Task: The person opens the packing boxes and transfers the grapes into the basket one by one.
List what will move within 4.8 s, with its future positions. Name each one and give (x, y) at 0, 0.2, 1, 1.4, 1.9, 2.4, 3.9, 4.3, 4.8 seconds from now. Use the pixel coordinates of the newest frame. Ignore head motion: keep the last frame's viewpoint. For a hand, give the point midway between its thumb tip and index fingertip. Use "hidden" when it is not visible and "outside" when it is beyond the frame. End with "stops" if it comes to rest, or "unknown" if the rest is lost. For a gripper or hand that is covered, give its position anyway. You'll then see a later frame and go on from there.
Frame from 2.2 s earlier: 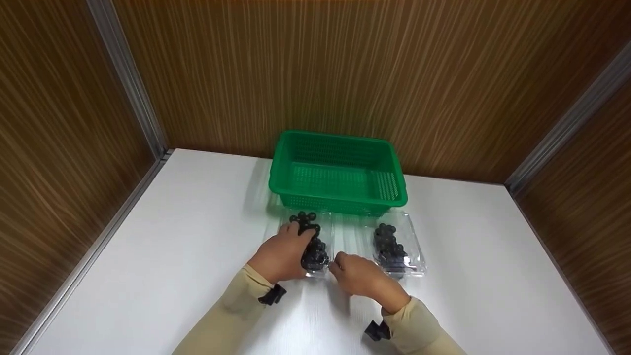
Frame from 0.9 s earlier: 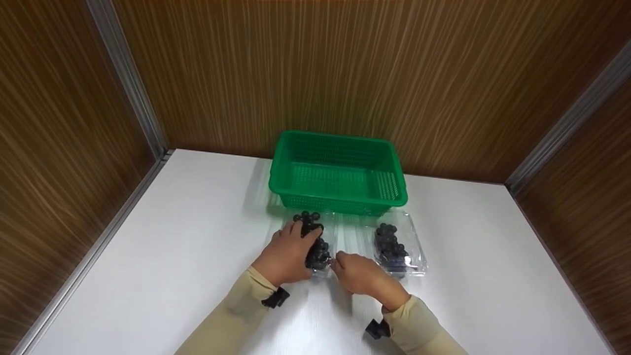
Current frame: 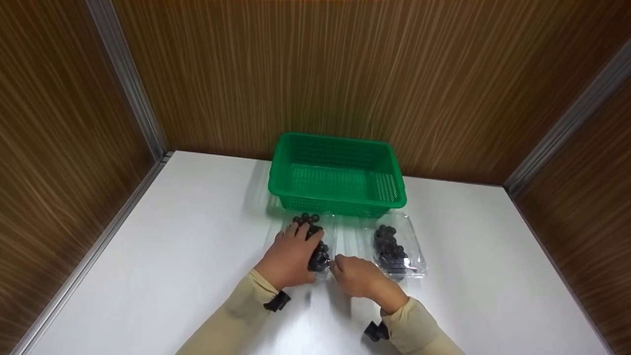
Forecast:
left hand: (324, 250) (326, 251) (328, 247) (327, 244) (327, 237) (330, 243) (339, 249) stops

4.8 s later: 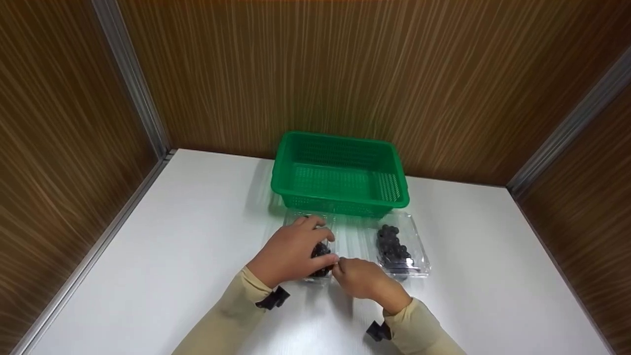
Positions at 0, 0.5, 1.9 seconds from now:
left hand: (340, 247) (326, 238) (287, 222)

